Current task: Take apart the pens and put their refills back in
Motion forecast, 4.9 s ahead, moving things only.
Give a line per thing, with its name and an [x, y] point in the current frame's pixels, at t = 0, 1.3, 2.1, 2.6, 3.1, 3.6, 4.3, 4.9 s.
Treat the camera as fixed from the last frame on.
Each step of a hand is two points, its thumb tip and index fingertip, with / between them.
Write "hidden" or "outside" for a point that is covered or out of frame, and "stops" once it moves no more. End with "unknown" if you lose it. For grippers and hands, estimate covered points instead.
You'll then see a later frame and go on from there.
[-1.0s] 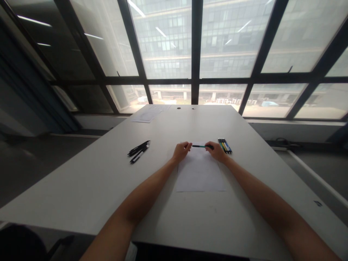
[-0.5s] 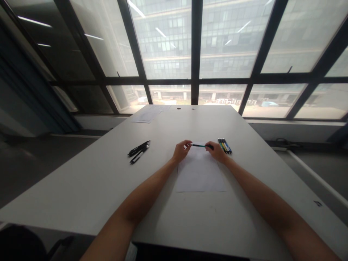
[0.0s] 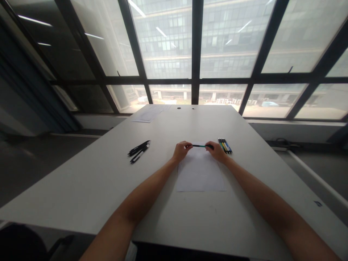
teal and black pen: [203, 146] [211, 138] [206, 145] stops
thin pen refill: hidden [187, 138] [193, 142] [198, 144] [199, 148] stops
left hand: [193, 146]/[193, 146] [184, 139]/[184, 139] [190, 143]/[191, 143] [192, 144]/[193, 146] [194, 148]/[195, 148] [192, 146]/[191, 149] [193, 151]/[193, 150] [189, 148]/[190, 147]
right hand: [206, 148]/[205, 147] [215, 140]/[214, 139] [209, 145]/[208, 145] [206, 146]/[205, 145] [203, 148]/[203, 149] [207, 146]/[206, 148] stops

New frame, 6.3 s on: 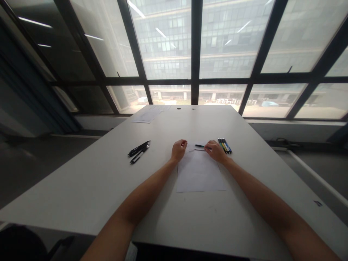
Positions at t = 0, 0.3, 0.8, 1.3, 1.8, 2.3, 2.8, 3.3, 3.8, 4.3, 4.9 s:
left hand: [187, 143]/[188, 143] [192, 150]/[191, 149] [191, 149]/[191, 149] [192, 146]/[192, 147] [193, 147]/[192, 148] [194, 149]/[195, 147] [190, 142]/[192, 143] [189, 150]/[191, 149] [190, 148]/[191, 148] [191, 149]/[191, 148] [193, 150]/[194, 149]

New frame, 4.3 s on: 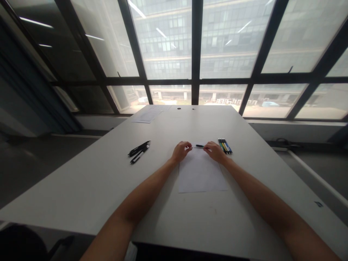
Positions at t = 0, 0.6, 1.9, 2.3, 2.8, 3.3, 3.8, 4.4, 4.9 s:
teal and black pen: [204, 146] [205, 146] [206, 146] [206, 148] [210, 141] [210, 141] [207, 144] [204, 146] [203, 147]
thin pen refill: [199, 149] [199, 149] [195, 143] [195, 143] [191, 139] [192, 140] [192, 144] [192, 145] hidden
left hand: [191, 149]/[192, 148] [193, 150]/[194, 150] [190, 145]/[191, 146] [189, 144]/[190, 145] [187, 142]/[187, 142] [186, 142]/[187, 142] [187, 143]/[188, 143] [191, 146]/[192, 147] [191, 147]/[193, 147]
right hand: [205, 149]/[203, 150] [204, 149]/[203, 151] [209, 146]/[208, 146] [208, 148]/[208, 148] [212, 141]/[210, 142] [212, 141]/[210, 142] [210, 144]/[208, 145] [206, 147]/[205, 147] [206, 147]/[204, 148]

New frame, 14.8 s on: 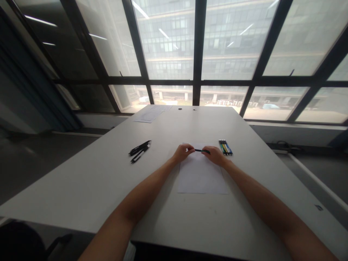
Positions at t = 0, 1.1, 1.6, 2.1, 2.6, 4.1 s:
teal and black pen: [202, 151] [202, 151] [204, 148] [204, 145] [214, 146] [211, 145]
left hand: [195, 150]/[194, 150] [195, 150]/[195, 151] [195, 149]/[195, 150] [197, 151]/[196, 153] [190, 143]/[193, 147] [191, 149]/[194, 149]
right hand: [202, 153]/[202, 153] [203, 153]/[202, 152] [205, 146]/[207, 146] [208, 142]/[205, 144] [223, 134]/[217, 144] [205, 144]/[207, 147]

